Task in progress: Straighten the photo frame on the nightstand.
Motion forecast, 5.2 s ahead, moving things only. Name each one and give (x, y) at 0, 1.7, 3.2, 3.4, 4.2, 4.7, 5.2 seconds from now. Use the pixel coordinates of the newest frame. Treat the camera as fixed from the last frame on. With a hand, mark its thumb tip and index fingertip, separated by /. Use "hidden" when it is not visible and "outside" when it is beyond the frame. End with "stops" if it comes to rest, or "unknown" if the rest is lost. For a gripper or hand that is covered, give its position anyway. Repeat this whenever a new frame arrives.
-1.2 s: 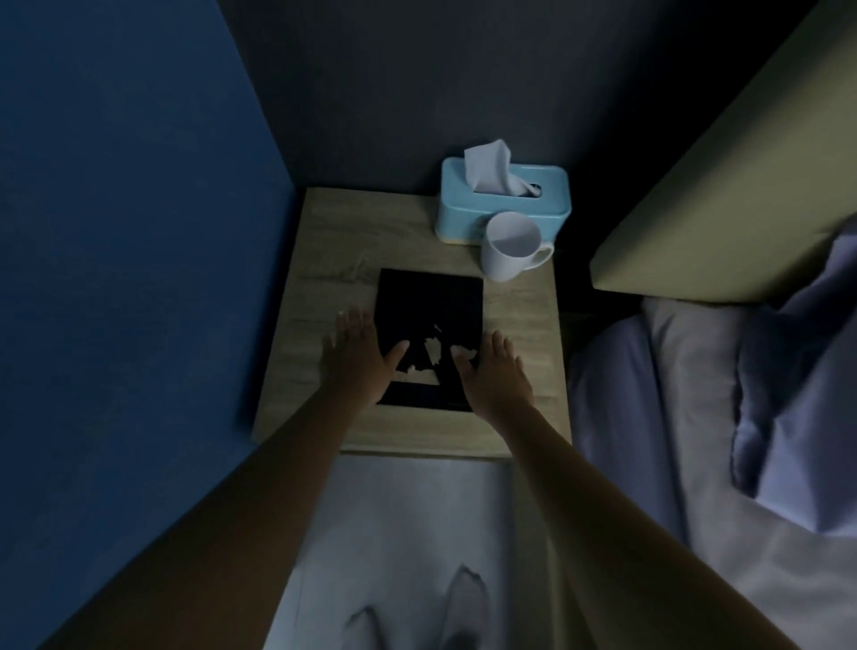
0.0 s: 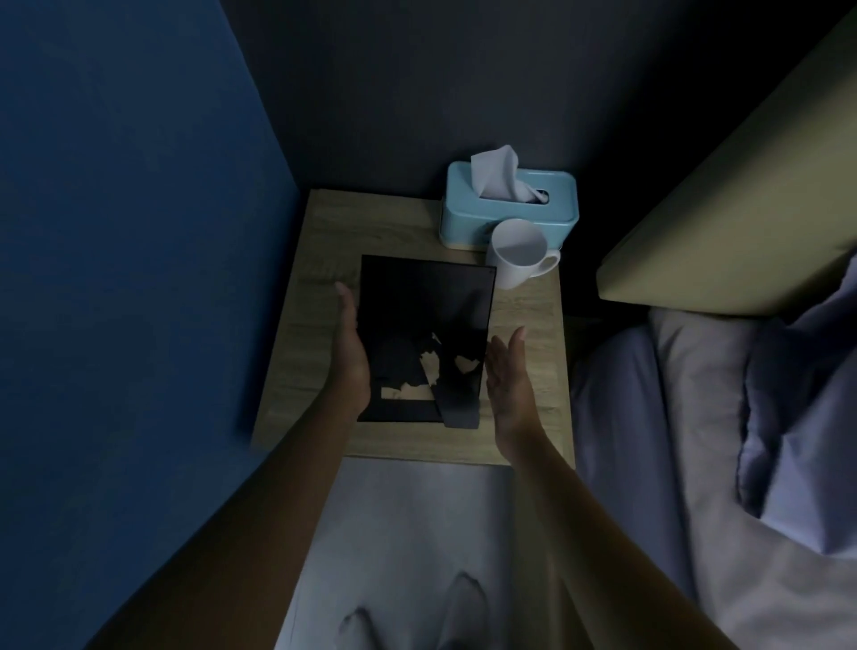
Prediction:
black-backed decorated photo frame: (423, 340) (434, 369) (459, 340) (458, 318) (426, 344) stops
left hand: (343, 278)/(372, 291) (372, 297)/(384, 295) (349, 282)/(422, 294) (340, 271)/(387, 270) (353, 324)/(374, 326) stops
right hand: (514, 332)/(480, 331) (502, 332)/(486, 374) (536, 314)/(505, 319) (551, 293)/(503, 300) (503, 336)/(468, 333) (499, 347)/(467, 349) (497, 350)/(464, 354)

